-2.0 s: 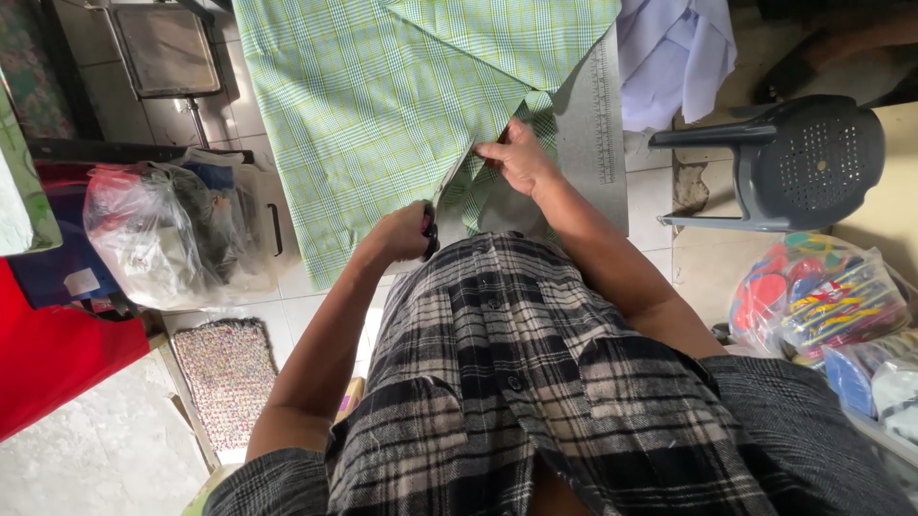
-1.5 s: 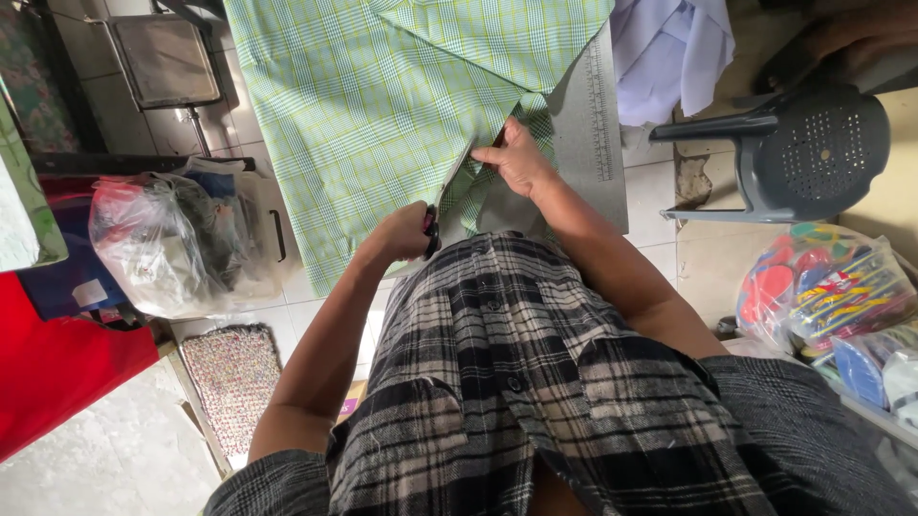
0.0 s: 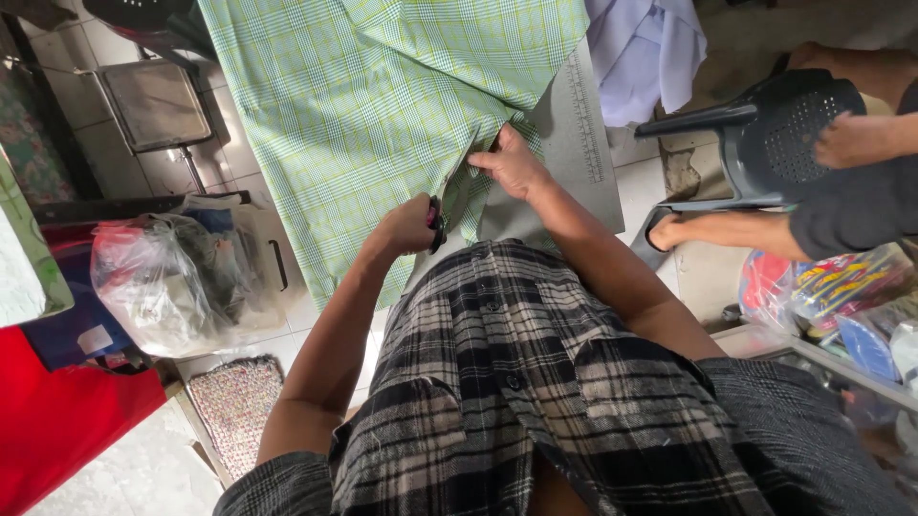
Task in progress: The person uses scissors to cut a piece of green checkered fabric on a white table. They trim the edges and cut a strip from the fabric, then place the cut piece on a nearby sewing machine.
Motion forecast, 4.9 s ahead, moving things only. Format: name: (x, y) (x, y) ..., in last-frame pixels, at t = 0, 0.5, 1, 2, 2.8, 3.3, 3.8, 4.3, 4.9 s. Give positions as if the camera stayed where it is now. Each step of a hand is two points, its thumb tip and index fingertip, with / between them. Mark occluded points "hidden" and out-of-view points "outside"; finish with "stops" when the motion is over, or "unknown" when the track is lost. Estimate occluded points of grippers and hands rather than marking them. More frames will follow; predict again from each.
scissors with red and black handles: (442, 193) (433, 207) (442, 198) (449, 192) (454, 186) (451, 196) (455, 192) (456, 186) (459, 184)
green checkered fabric: (373, 112) (376, 109) (376, 106) (382, 96) (383, 100) (387, 100) (390, 101) (390, 101) (390, 108)
left hand: (436, 238)/(430, 227) (426, 251)/(419, 241) (443, 248)/(427, 231) (453, 248)/(432, 227) (463, 236)/(443, 214) (452, 246)/(436, 225) (461, 242)/(441, 222) (463, 237)/(444, 220) (464, 234)/(444, 215)
right hand: (469, 165)/(475, 132) (478, 140)/(485, 115) (478, 146)/(489, 103) (488, 139)/(500, 112) (480, 154)/(492, 119) (494, 136)/(508, 106) (489, 142)/(503, 109) (480, 156)/(492, 120) (492, 142)/(505, 119)

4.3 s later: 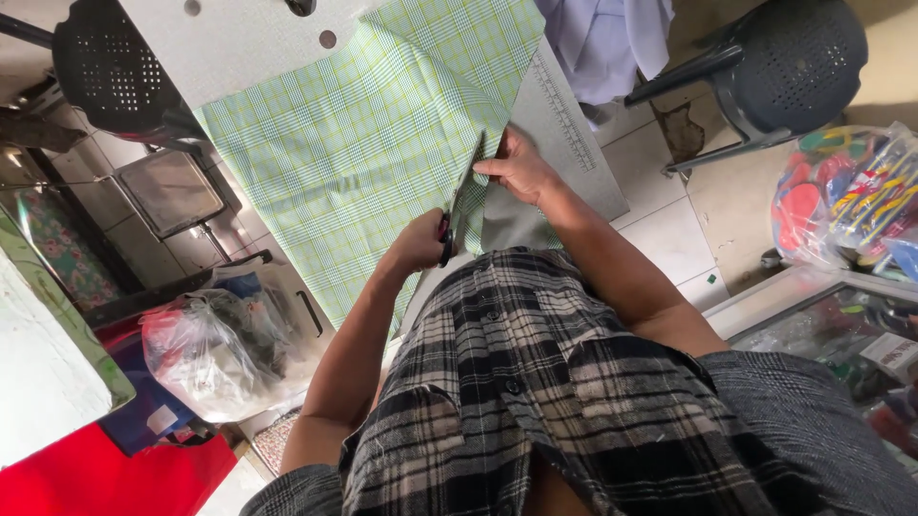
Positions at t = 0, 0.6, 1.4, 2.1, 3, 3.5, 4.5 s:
scissors with red and black handles: (453, 206) (456, 204) (451, 200) (454, 188) (457, 191) (461, 183) (459, 180)
green checkered fabric: (373, 143) (375, 149) (374, 149) (370, 153) (369, 158) (367, 158) (367, 172)
green checkered fabric strip: (470, 204) (471, 202) (468, 200) (470, 185) stops
left hand: (471, 253)/(449, 240) (471, 250)/(449, 236) (460, 247)/(444, 231) (466, 236)/(448, 222) (464, 241)/(445, 226) (471, 234)/(454, 218) (456, 227)/(450, 214)
right hand: (469, 173)/(473, 136) (478, 156)/(485, 132) (469, 170)/(474, 135) (488, 131)/(492, 100) (496, 118)/(500, 99) (485, 126)/(484, 97) (498, 116)/(492, 105)

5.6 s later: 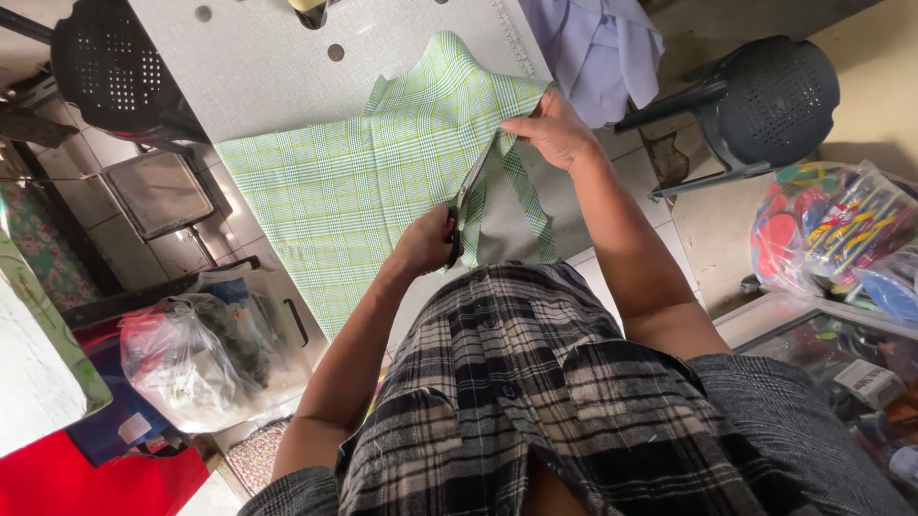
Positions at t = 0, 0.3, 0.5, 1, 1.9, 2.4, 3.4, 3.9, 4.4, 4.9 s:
scissors with red and black handles: (460, 198) (465, 183) (465, 189) (465, 185) (467, 182) (465, 187) (467, 175) stops
left hand: (453, 244)/(446, 234) (462, 233)/(452, 217) (456, 234)/(450, 224) (455, 229)/(450, 219) (460, 232)/(453, 218) (454, 235)/(449, 223) (459, 219)/(455, 209) (464, 217)/(462, 204) (465, 221)/(458, 208) (467, 229)/(458, 213)
right hand: (501, 125)/(495, 103) (498, 133)/(491, 108) (499, 134)/(494, 107) (490, 143)/(488, 127) (495, 136)/(491, 119) (508, 116)/(504, 87) (495, 139)/(494, 121) (502, 132)/(495, 111) (494, 141)/(493, 112) (502, 131)/(503, 114)

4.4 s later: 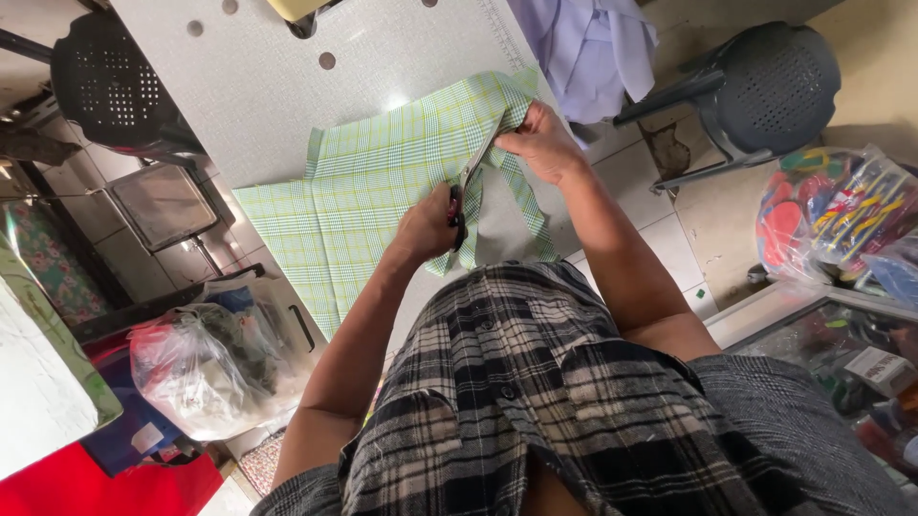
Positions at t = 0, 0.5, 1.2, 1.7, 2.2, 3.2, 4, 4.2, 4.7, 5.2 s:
scissors with red and black handles: (465, 178) (466, 181) (468, 172) (473, 174) (472, 187) (482, 182) (371, 197) (377, 162) (391, 110) (365, 144)
green checkered fabric: (367, 198) (365, 198) (367, 195) (364, 200) (364, 201) (367, 204) (356, 147) (355, 145) (349, 134) (347, 150)
green checkered fabric strip: (473, 196) (474, 197) (477, 192) (478, 193) (480, 194) (497, 172) (481, 128) (496, 109) (478, 168) (497, 182)
left hand: (461, 224)/(454, 211) (463, 231)/(454, 216) (460, 212)/(455, 203) (462, 230)/(457, 209) (473, 239)/(457, 215) (479, 240)/(468, 220) (382, 238)/(344, 204) (389, 202)/(351, 170) (418, 150)/(385, 125) (401, 184)/(362, 159)
right hand: (486, 143)/(483, 114) (495, 132)/(495, 115) (506, 122)/(507, 100) (504, 140)/(493, 96) (503, 152)/(495, 121) (496, 162)/(500, 141) (550, 14)/outside (590, 24)/(574, 34) (487, 186)/(478, 149) (407, 261)/(398, 230)

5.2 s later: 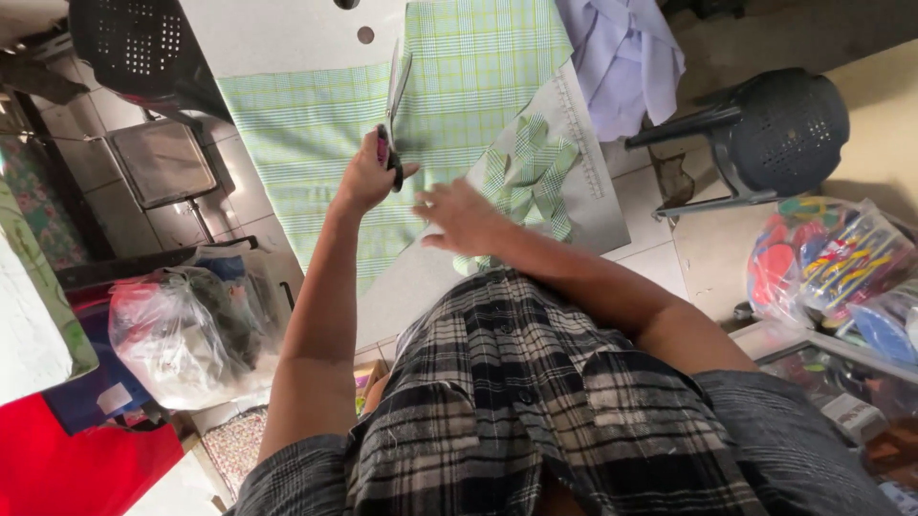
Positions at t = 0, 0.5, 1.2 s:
scissors with red and black handles: (392, 123) (380, 169) (383, 113)
green checkered fabric: (373, 126) (376, 121) (360, 103)
left hand: (422, 168)/(385, 138) (393, 216)/(357, 173) (410, 160)/(372, 122)
right hand: (418, 246)/(413, 213) (459, 152)/(471, 100) (448, 206)/(438, 161)

